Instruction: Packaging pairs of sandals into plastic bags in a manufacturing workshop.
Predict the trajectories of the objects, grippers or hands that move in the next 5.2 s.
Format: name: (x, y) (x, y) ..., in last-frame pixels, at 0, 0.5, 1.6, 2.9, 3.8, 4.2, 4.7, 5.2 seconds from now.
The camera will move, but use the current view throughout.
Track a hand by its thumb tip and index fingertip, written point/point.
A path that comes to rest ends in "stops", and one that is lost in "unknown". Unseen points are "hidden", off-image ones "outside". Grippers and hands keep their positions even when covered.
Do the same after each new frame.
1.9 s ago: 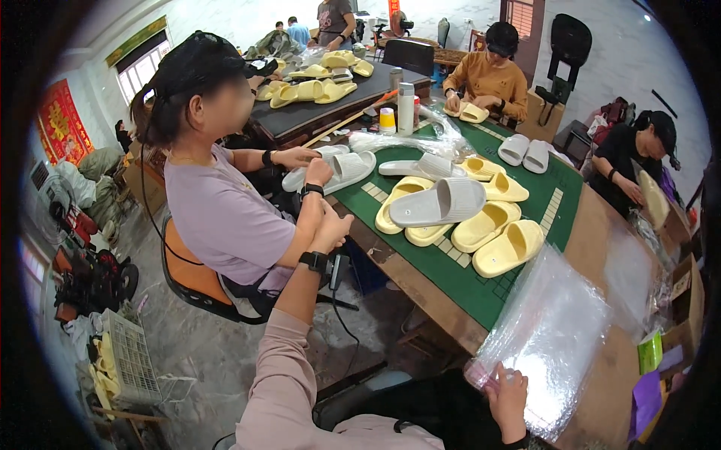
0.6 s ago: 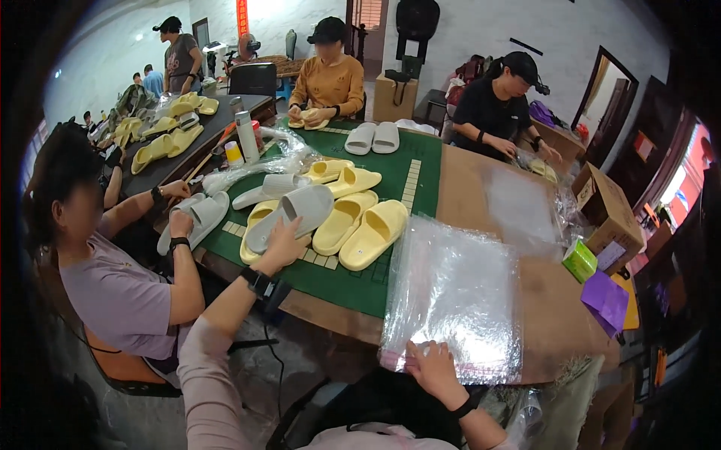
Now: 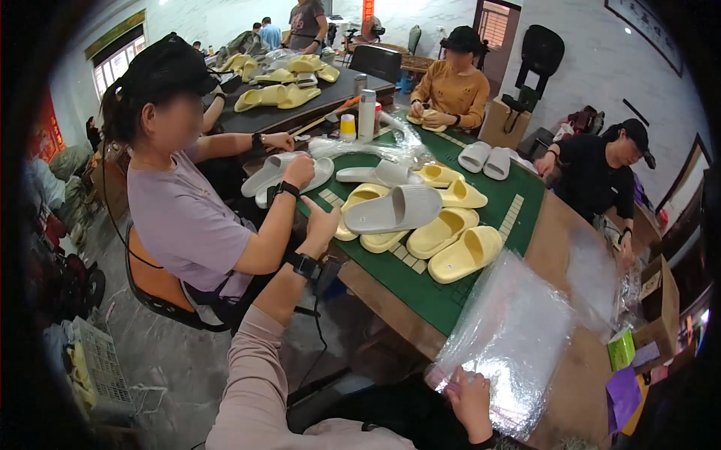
pair of gray sandals: (390, 200) (390, 200) (390, 200) (393, 201) (439, 212) (493, 287) (481, 316) (470, 327)
left hand: (339, 211)/(301, 199) (463, 383)/(477, 370) unknown
right hand: (446, 394)/(460, 369) (464, 392)/(466, 385) (461, 352)/(476, 340) (452, 373)/(471, 356) (448, 379)/(470, 356) (449, 381)/(462, 367) (444, 381)/(464, 361) (442, 384)/(464, 364)

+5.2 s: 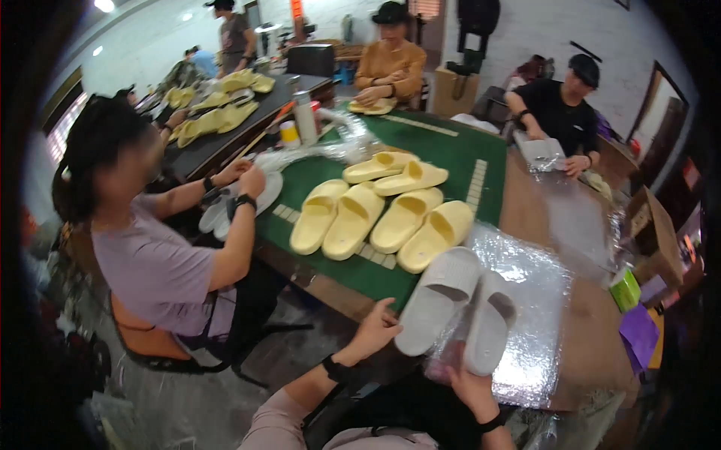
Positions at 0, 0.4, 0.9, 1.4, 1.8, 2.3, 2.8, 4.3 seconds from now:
pair of gray sandals: (460, 308) (463, 306) (458, 312) (455, 312) (457, 310) (458, 312) (461, 312) (506, 327)
left hand: (400, 327)/(393, 300) (420, 330)/(412, 303) (423, 336)/(419, 317) (423, 332)/(416, 317) (425, 331)/(419, 318) (423, 328)/(417, 315) (423, 326)/(417, 313) (472, 348)/(463, 338)
right hand: (446, 371)/(464, 345) (460, 379)/(475, 348) (503, 367)/(520, 349) (479, 374)/(506, 347) (494, 373)/(515, 357) (498, 365)/(509, 357) (507, 364)/(513, 357) (544, 362)/(544, 352)

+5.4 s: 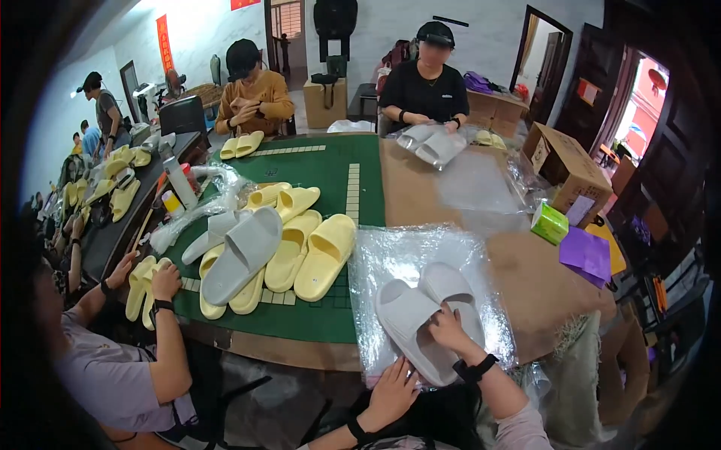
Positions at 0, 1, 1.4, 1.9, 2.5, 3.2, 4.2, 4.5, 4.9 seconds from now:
pair of gray sandals: (430, 322) (463, 362) (459, 363) (454, 371) (432, 409) (438, 408) (468, 359) (459, 338) (443, 337)
left hand: (417, 391)/(417, 370) (414, 366)/(412, 356) (418, 369)/(415, 356) (416, 364)/(415, 356) (408, 362)/(404, 353) (406, 364)/(407, 354) (420, 356)/(423, 342) (428, 362)/(433, 350) (433, 364)/(430, 335)
right hand: (428, 324)/(429, 321) (498, 389)/(482, 376) (498, 395)/(483, 375) (493, 401)/(480, 383) (467, 431)/(445, 414) (471, 434)/(449, 413) (468, 380)/(474, 372) (453, 352)/(462, 347) (448, 347)/(452, 343)

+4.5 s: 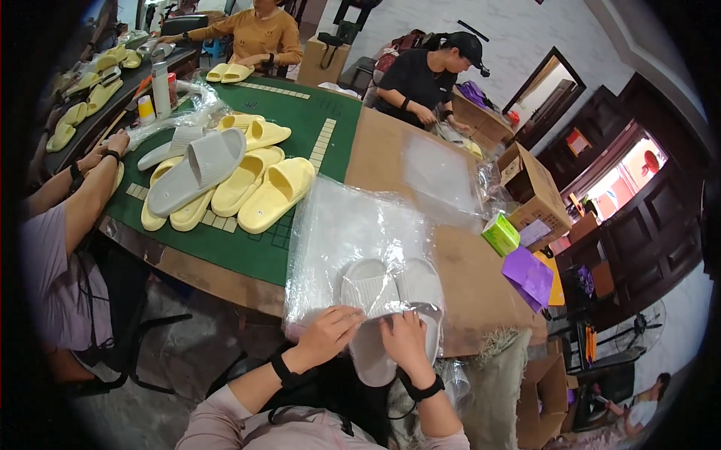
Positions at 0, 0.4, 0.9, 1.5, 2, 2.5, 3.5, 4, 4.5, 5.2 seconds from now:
pair of gray sandals: (390, 313) (375, 306) (383, 317) (378, 293) (382, 288) (383, 295) (382, 285) (380, 281) (378, 276) (373, 270)
left hand: (355, 327)/(363, 316) (359, 331)/(363, 299) (351, 324)/(368, 315) (331, 321)/(344, 298) (338, 325)/(354, 297) (328, 329)/(357, 298) (331, 325)/(354, 301) stops
right hand: (382, 324)/(391, 322) (377, 319)/(382, 315) (382, 328)/(389, 325) (380, 328)/(389, 307) (366, 342)/(373, 315) (378, 366)/(370, 329) (404, 355)/(410, 326) (407, 332)/(415, 315) (404, 323)/(408, 307) (371, 342)/(382, 326)

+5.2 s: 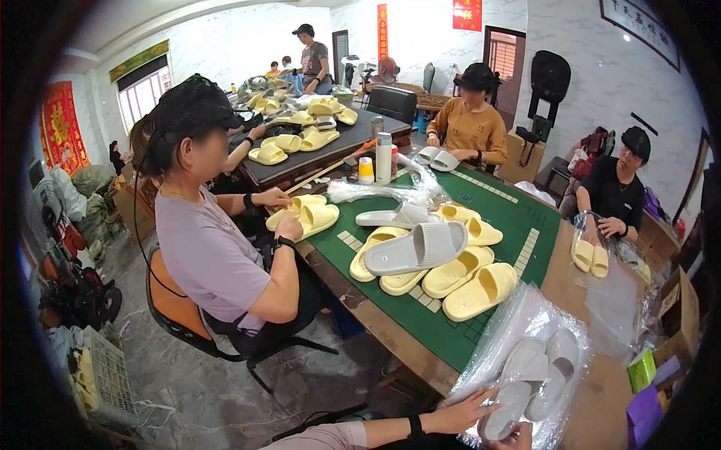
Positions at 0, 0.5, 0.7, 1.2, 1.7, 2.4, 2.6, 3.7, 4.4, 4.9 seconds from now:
pair of gray sandals: (532, 380) (540, 364) (539, 369) (529, 376) (544, 391) hidden hidden hidden outside hidden
clear plastic bag: (524, 362) (525, 372) (521, 377) (536, 379) (540, 392) hidden hidden hidden hidden hidden
left hand: (473, 417)/(501, 402) (481, 408)/(504, 384) (478, 411)/(499, 391) (479, 408)/(490, 405) (466, 414)/(484, 398) (471, 428)/(486, 418) (471, 433)/(487, 422) (476, 444)/(495, 429) (472, 433)/(493, 421) (470, 428)/(494, 417)
right hand: (494, 441)/(511, 430) (515, 418)/(521, 421) (509, 432)/(521, 428) (495, 431)/(532, 397) (531, 428)/(541, 415) unknown

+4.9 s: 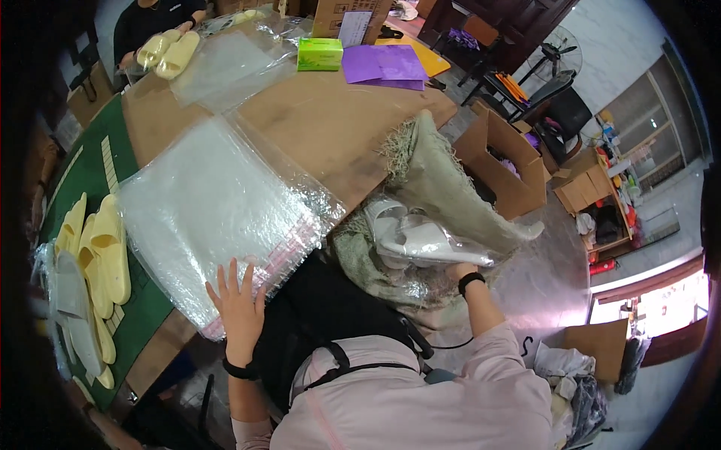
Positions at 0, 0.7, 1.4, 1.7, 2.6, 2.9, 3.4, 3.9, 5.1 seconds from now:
pair of gray sandals: (434, 243) (418, 258) (418, 258) (418, 258) (418, 258) (418, 258) hidden hidden hidden
clear plastic bag: (437, 243) (419, 256) (419, 256) (419, 256) (419, 256) (419, 256) hidden hidden hidden
gray-green woven sack: (434, 214) (430, 219) (427, 220) (416, 222) (423, 226) (417, 224) (411, 202) stops
left hand: (258, 291)/(248, 265) (259, 293)/(247, 269) (263, 290)/(250, 266) (263, 291)/(250, 267) (262, 288)/(248, 266) (271, 289)/(253, 265) (235, 268)/(208, 254) (221, 275)/(200, 258) (72, 288)/(68, 284)
right hand: (438, 263)/(439, 247) (414, 291)/(427, 294) (397, 284)/(391, 286) (410, 312)/(408, 310) (380, 322)/(386, 310) (370, 302)/(383, 290) (273, 289)/(252, 267) (227, 273)/(206, 256) (235, 314)/(207, 290)

